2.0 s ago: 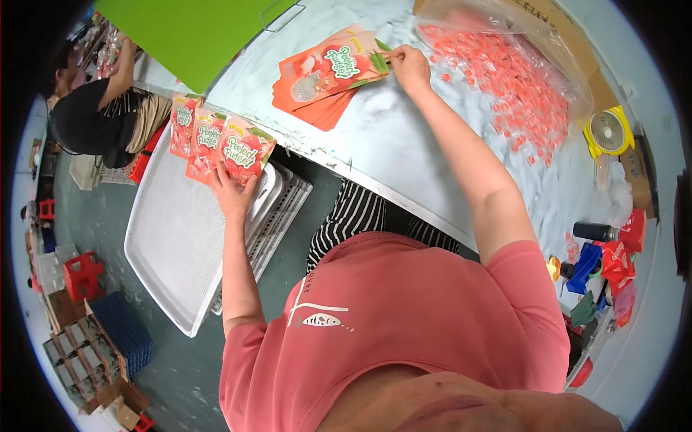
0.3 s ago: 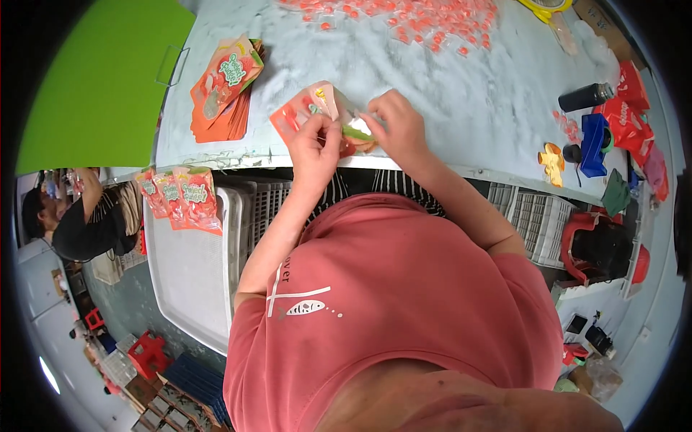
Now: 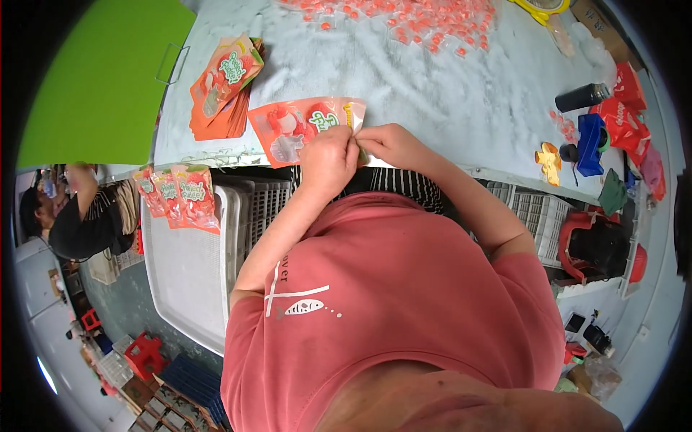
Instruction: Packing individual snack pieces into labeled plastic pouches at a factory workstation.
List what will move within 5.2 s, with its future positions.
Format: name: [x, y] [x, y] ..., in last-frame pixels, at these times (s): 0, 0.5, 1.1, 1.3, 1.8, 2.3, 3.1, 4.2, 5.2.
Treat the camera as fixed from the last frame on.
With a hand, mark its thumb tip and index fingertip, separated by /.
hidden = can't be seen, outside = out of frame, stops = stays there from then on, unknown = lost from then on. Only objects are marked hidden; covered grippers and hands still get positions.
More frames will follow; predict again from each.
peach-print plastic pouch: [305, 127] [320, 134] [344, 124] [358, 125] [365, 163] [333, 164] [312, 158] [304, 125] [281, 131]
handful of wrapped red candies: hidden hidden hidden hidden hidden hidden [402, 97] [405, 98] [375, 82]
left hand: [351, 137]/[344, 141] [361, 145]/[356, 145] [385, 155]/[380, 156] [388, 172]/[382, 171] [375, 179]/[372, 150] [314, 164]/[312, 165] [303, 166]/[303, 156] [289, 137]/[284, 130] [265, 147]/[262, 141]
right hand: [363, 144]/[359, 142] [376, 132]/[364, 134] [368, 132]/[352, 125] [364, 150]/[357, 131] [374, 187]/[365, 166] [433, 38]/[446, 24] [428, 101]/[433, 72] [416, 116]/[416, 105] [364, 104]/[364, 80]

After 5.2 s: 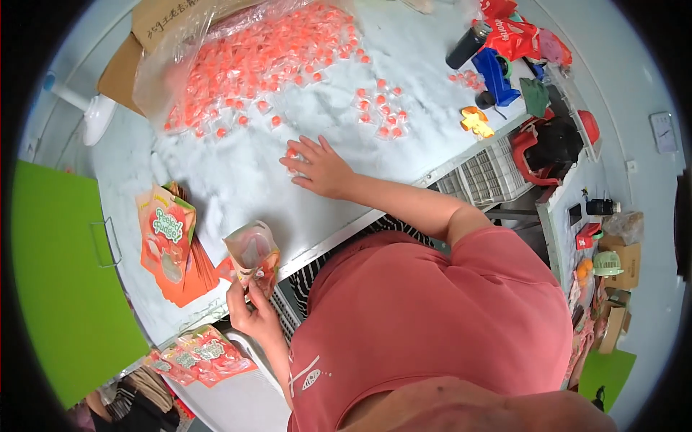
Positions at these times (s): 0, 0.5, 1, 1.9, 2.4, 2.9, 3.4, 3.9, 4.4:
peach-print plastic pouch: [251, 259] [244, 272] [254, 282] [248, 283] [263, 266] [265, 263] [268, 265] [269, 268] [264, 272]
handful of wrapped red candies: [298, 162] [248, 220] stops
left hand: [248, 282]/[242, 279] [245, 298]/[238, 294] [257, 307]/[246, 303] [251, 306]/[243, 306] [263, 290]/[255, 287] [265, 290]/[257, 286] [267, 290]/[255, 285] [268, 293]/[256, 289] [264, 297]/[253, 294]
right hand: [297, 183]/[284, 161] [325, 140]/[313, 134] [323, 143]/[312, 134] [330, 147]/[324, 130] [358, 126]/[351, 113] [369, 154]/[364, 146] [373, 146]/[367, 140] [314, 165]/[307, 145] [304, 152]/[290, 144]

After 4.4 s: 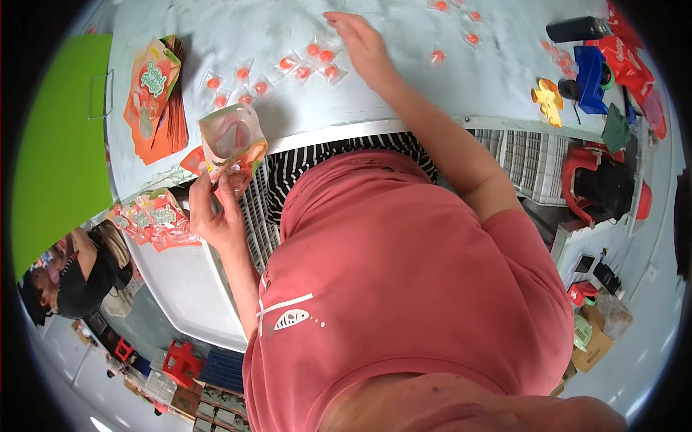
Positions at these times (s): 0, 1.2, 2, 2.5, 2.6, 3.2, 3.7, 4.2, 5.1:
peach-print plastic pouch: [230, 148] [235, 143] [233, 141] [229, 150] [227, 153] [222, 141] [221, 154] [209, 171] [215, 157]
small handful of wrapped red candies: hidden [422, 31] [391, 26] [368, 70] [368, 70] [368, 70] [368, 70] [368, 70] [300, 65]
left hand: [221, 176]/[210, 170] [224, 166]/[218, 162] [224, 171]/[214, 164] [220, 181]/[212, 173] [219, 183]/[210, 175] [213, 169]/[204, 163] [212, 182]/[204, 176] [206, 196]/[198, 192] [209, 187]/[199, 180]
right hand: [333, 31]/[321, 18] [444, 26]/[443, 11] [378, 54]/[374, 26] [309, 26]/[300, 5] [298, 2]/outside [448, 17]/outside [387, 46]/[376, 21] [397, 43]/[388, 22] [292, 99]/[266, 59]

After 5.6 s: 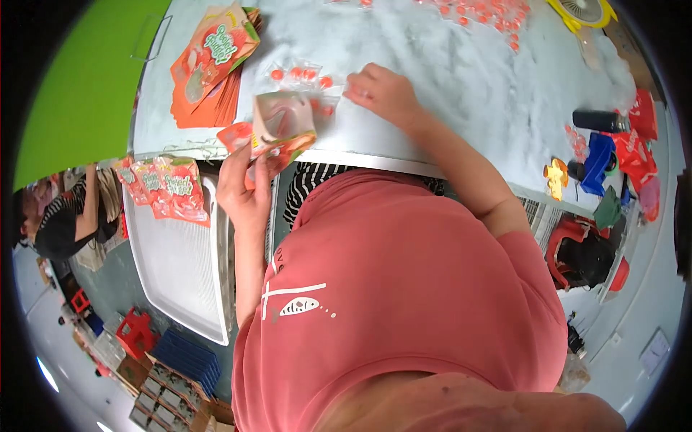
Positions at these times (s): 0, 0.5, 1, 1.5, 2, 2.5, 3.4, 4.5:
peach-print plastic pouch: [275, 133] [301, 114] [310, 108] [220, 145] [224, 156] [294, 122] [347, 114] [346, 134]
handful of wrapped red candies: [303, 84] [303, 84] [303, 84] [305, 87] [316, 89] [341, 26] [360, 79] hidden
small handful of wrapped red candies: [359, 91] [329, 91] [323, 87] hidden hidden hidden hidden hidden
left hand: [260, 157]/[252, 143] [290, 131]/[288, 116] [298, 122]/[294, 111] [212, 174]/[206, 164] [217, 183]/[210, 175] [273, 143]/[271, 130] [324, 122]/[326, 110] [296, 104]/[294, 90]
right hand: [351, 96]/[351, 83] [313, 84]/[319, 78] [313, 45]/[306, 57] [310, 118]/[294, 76] [298, 104]/[293, 92] [345, 9]/[333, 27] [340, 42]/[347, 49] [377, 145]/[363, 142]

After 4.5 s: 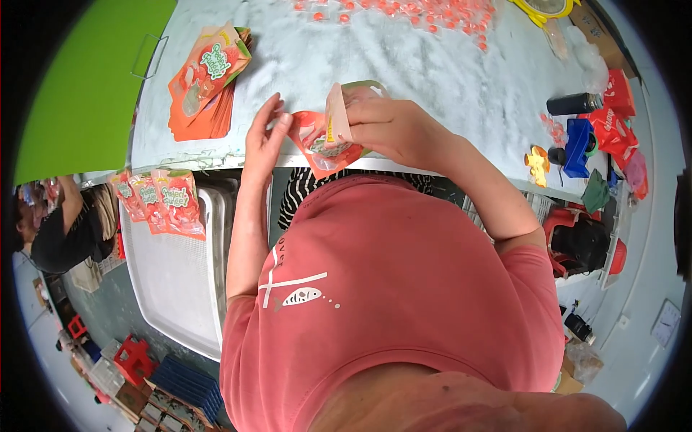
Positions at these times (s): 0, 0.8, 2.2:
left hand: [286, 112]/[284, 101] [273, 126]/[285, 123] [277, 126]/[291, 129]
right hand: [362, 140]/[349, 138] [373, 172]/[355, 138] [381, 171]/[373, 159]

